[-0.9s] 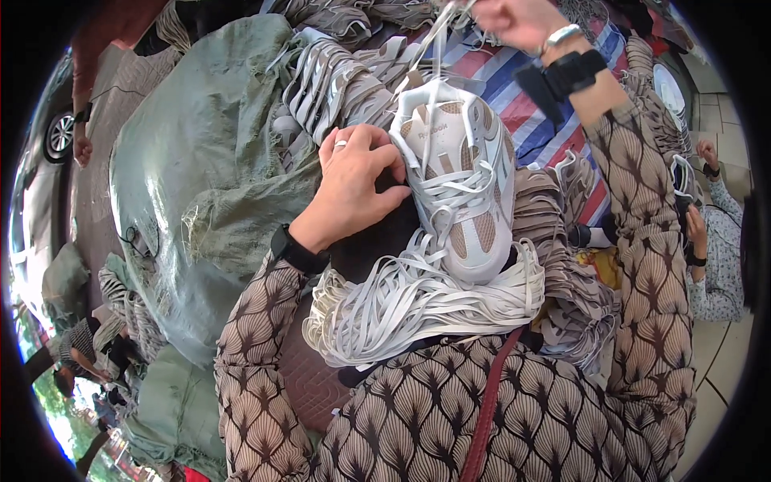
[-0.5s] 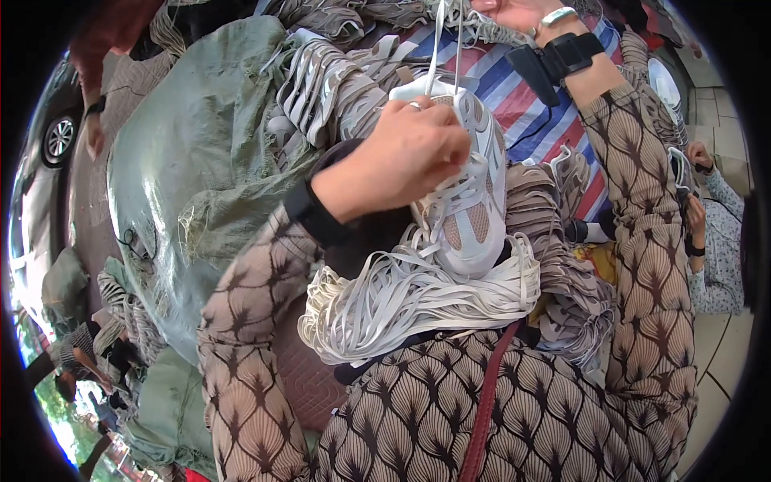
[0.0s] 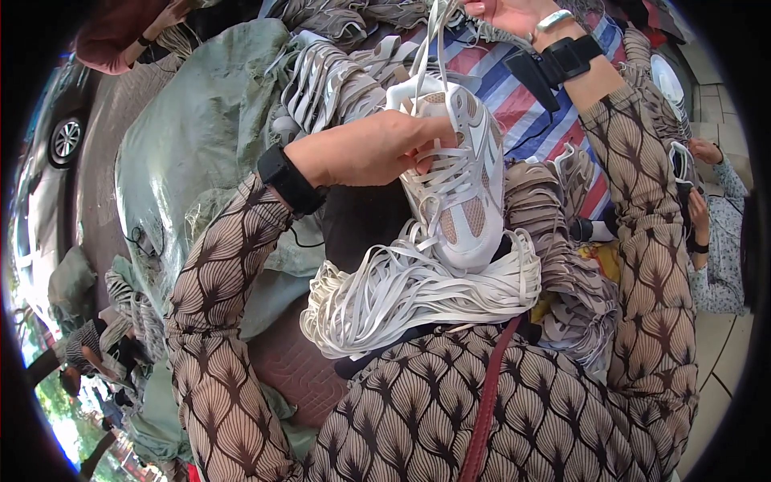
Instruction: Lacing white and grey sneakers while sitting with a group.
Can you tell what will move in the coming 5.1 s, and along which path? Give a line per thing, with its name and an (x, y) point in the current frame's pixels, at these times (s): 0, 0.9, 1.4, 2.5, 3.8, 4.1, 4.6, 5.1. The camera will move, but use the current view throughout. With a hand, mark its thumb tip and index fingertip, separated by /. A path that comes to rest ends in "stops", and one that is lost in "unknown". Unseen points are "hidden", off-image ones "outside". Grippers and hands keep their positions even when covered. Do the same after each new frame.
white and grey sneaker: (453, 176) (453, 175) (462, 168) (454, 177) (440, 185) (447, 177) (442, 168) (439, 170)
white shoelace: (424, 72) (430, 67) (443, 56) (481, 50) (390, 167) (430, 129) (423, 155) (421, 156)
left hand: (424, 164)/(447, 150) (427, 179)/(459, 154) (442, 206)/(474, 182) (470, 93)/(485, 124) (365, 68)/(366, 42) (430, 131)/(424, 139) (410, 159)/(405, 159) (409, 155)/(402, 155)
right hand: outside outside outside outside (374, 150)/(414, 166) (441, 116)/(459, 145) (447, 185)/(441, 158) (460, 155)/(440, 153)

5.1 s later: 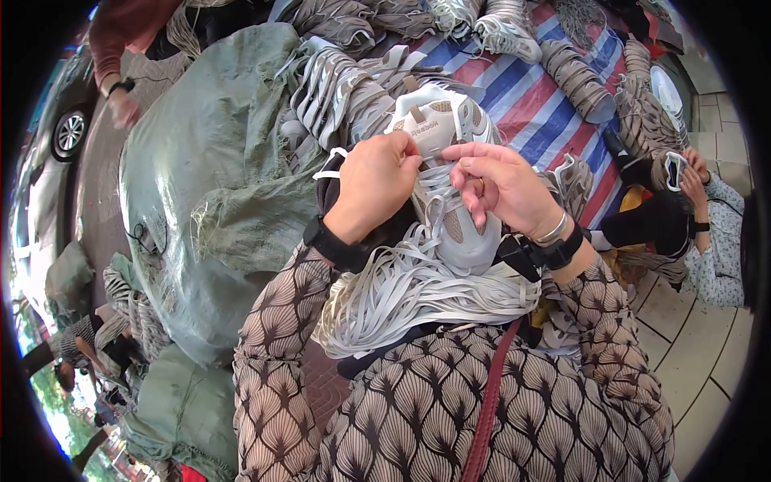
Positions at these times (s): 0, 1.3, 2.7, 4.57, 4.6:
white shoelace: (429, 161) (479, 159) (357, 165) (433, 159) (434, 159)
left hand: (418, 161)/(411, 161) (388, 89)/(402, 74) (280, 184)/(278, 200) (420, 169)/(413, 161) (419, 166)/(413, 159)
right hand: (467, 162)/(447, 159) (637, 196)/(639, 181) (425, 167)/(402, 141) (451, 159)/(455, 157) (450, 154)/(454, 150)

